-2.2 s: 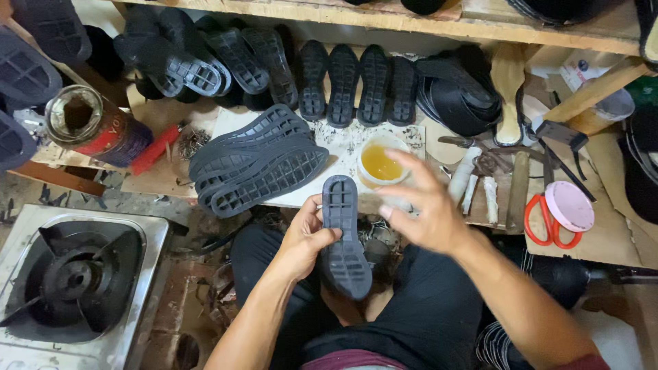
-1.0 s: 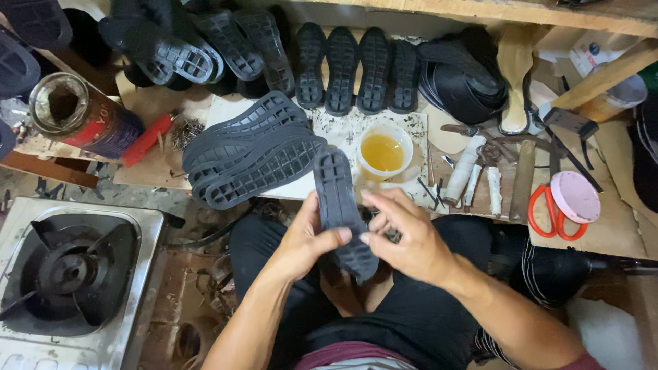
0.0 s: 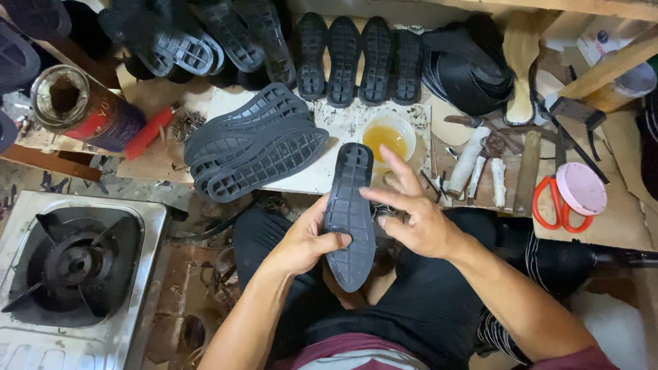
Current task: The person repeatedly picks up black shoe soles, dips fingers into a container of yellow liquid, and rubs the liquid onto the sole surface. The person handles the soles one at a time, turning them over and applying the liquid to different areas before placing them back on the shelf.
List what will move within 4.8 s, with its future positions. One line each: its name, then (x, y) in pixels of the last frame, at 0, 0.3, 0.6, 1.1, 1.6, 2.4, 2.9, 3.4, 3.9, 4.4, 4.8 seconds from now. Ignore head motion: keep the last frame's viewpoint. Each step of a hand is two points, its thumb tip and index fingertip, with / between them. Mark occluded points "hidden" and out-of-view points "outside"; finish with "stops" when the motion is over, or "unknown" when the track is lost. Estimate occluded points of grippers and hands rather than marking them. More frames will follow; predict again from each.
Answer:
black rubber shoe sole: (350, 217) (346, 215) (339, 199) (324, 177) (307, 178) (327, 243) (336, 234) (336, 233) (323, 232) (330, 214) (332, 200)
left hand: (347, 242)/(353, 192) (346, 239)/(352, 191) (343, 230)/(346, 180) (337, 207)/(327, 164) (329, 199)/(307, 166) (266, 231)/(336, 202) (264, 226)/(341, 190) (268, 218)/(348, 187) (249, 226)/(328, 186) (259, 200)/(334, 166) (263, 191)/(325, 152)
right hand: (385, 223)/(364, 202) (387, 214)/(370, 209) (384, 214)/(367, 210) (383, 213)/(365, 206) (383, 217)/(374, 203) (369, 171)/(380, 136) (403, 189)/(381, 180) (348, 249)/(341, 221) (386, 171)/(393, 165) (342, 260)/(331, 234) (340, 273)/(328, 245)

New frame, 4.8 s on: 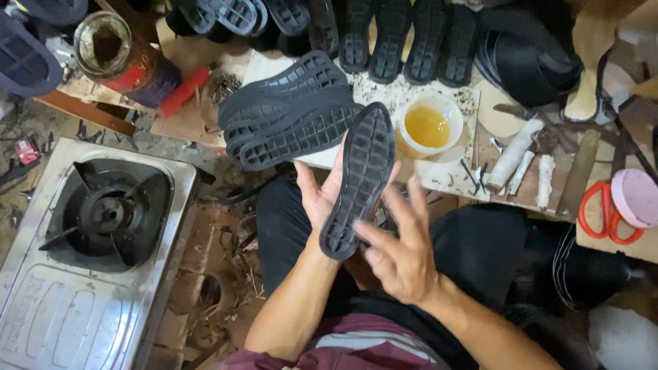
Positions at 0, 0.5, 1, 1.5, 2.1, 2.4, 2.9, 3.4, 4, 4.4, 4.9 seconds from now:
black rubber shoe sole: (360, 181) (366, 195) (541, 281) outside hidden hidden hidden hidden hidden hidden hidden
black rubber shoe sole: (298, 138) (298, 138) (298, 138) (298, 138) (298, 138) (300, 136) (303, 131) (326, 208) (359, 222) (353, 203) (361, 196)
left hand: (292, 164)/(358, 131) (326, 187)/(346, 152) (353, 200)/(370, 166) (347, 198)/(368, 178) (364, 201)/(371, 180) (325, 148)/(317, 120) (311, 156)/(304, 143) (326, 201)/(333, 189) (361, 206)/(372, 183) (348, 179)/(357, 162) (363, 218)/(371, 193)
right hand: (361, 256)/(352, 226) (375, 233)/(400, 191) (530, 316)/(614, 308) outside (653, 322)/outside (573, 256)/(583, 248) (429, 172)/(442, 146) (418, 167)/(430, 142) (405, 224)/(382, 220) (393, 227)/(378, 225) (416, 174)/(429, 142)

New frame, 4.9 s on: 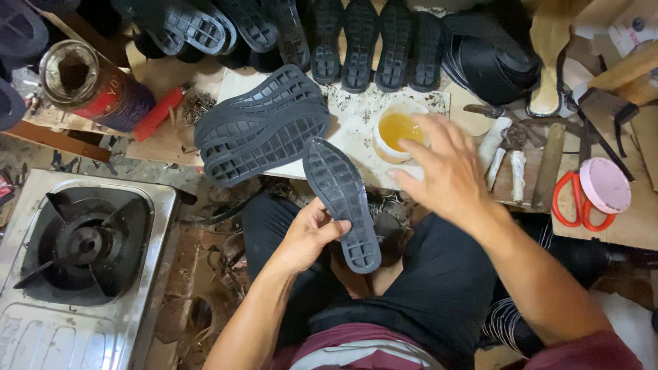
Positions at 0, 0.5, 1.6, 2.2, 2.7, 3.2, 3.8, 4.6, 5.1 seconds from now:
black rubber shoe sole: (344, 203) (343, 203) (315, 169) (351, 223) (342, 225) (359, 244) (341, 218) (352, 220) (350, 212)
left hand: (349, 224)/(355, 200) (347, 236)/(351, 190) (354, 222)/(341, 174) (356, 235)/(359, 203) (341, 229)/(342, 188) (356, 246)/(366, 198) (338, 233)/(338, 199) (347, 247)/(360, 199) (347, 239)/(355, 189)
right hand: (397, 177)/(406, 145) (385, 225)/(364, 201) (379, 219)/(388, 170) (382, 164)/(387, 135) (404, 166)/(416, 167) (407, 192)/(382, 178) (398, 164)/(396, 145) (396, 212)/(370, 205) (394, 221)/(373, 212)

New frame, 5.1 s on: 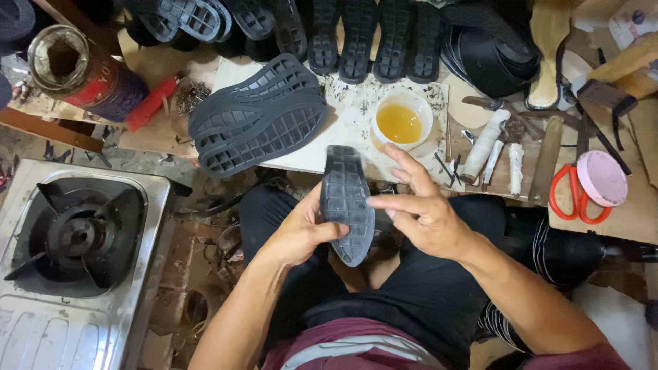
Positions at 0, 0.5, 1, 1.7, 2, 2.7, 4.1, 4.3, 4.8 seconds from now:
black rubber shoe sole: (347, 203) (336, 181) (325, 168) (329, 242) (321, 233) (338, 229) (345, 189) (343, 186) (471, 236)
left hand: (344, 231)/(352, 182) (341, 209)/(336, 160) (344, 194)/(328, 153) (269, 222)/(343, 198) (257, 218)/(332, 186) (275, 209)/(352, 184) (269, 181)/(340, 145) (277, 189)/(327, 150) (328, 213)/(358, 192)
right hand: (390, 213)/(370, 204) (383, 209)/(363, 205) (378, 225)/(363, 225) (378, 158)/(384, 133) (397, 147)/(405, 140) (350, 247)/(346, 212) (348, 281)/(339, 251) (373, 248)/(372, 206) (468, 272)/(527, 238)

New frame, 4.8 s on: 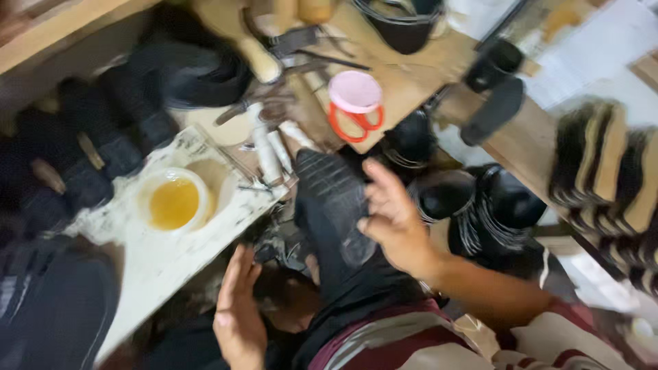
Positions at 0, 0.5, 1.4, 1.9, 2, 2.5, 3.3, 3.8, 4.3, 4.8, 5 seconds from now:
black rubber shoe sole: (337, 206) (524, 140) (524, 132) hidden hidden hidden hidden hidden hidden hidden hidden
black rubber shoe sole: (70, 313) (70, 313) (70, 313) (90, 319) (90, 317) (89, 325) (236, 311) (244, 311) (218, 279) (217, 290) (198, 290)
left hand: (221, 315)/(237, 259) (216, 292)/(236, 251) (191, 311)/(192, 280) (135, 310)/(83, 302) (136, 311)/(78, 298) (128, 308)/(62, 296) (227, 300)/(211, 266) (239, 305)/(220, 267) (253, 294)/(238, 262) (240, 300)/(223, 266) (224, 298)/(206, 269)
right hand: (363, 228)/(370, 166) (529, 129)/(581, 109) (438, 140)/(451, 100) (324, 170)/(313, 149) (295, 192)/(278, 172) (235, 228)/(205, 188) (270, 278)/(229, 278) (269, 252)/(233, 271) (265, 272)/(231, 248) (250, 261)/(232, 266) (271, 269)/(249, 295)

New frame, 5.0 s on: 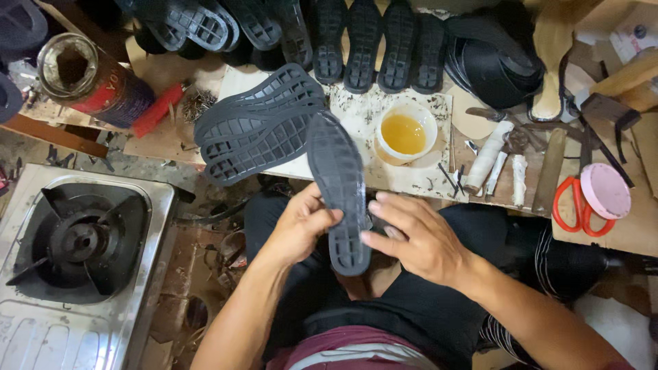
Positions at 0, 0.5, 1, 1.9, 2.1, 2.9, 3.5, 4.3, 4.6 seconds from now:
black rubber shoe sole: (339, 192) (326, 196) (326, 182) (355, 231) (350, 215) (359, 235) (358, 226) (332, 214) (346, 217)
left hand: (340, 214)/(348, 185) (332, 218)/(337, 183) (335, 198)/(333, 165) (357, 245)/(364, 213) (350, 229)/(355, 201) (355, 237)/(368, 209) (353, 232)/(362, 203) (335, 237)/(336, 196) (346, 246)/(354, 199)
right hand: (385, 232)/(363, 232) (404, 176)/(412, 167) (384, 230)/(364, 222) (376, 195)/(372, 159) (381, 168)/(396, 125) (406, 190)/(385, 176) (388, 222)/(373, 225) (403, 174)/(416, 155) (390, 223)/(370, 198)

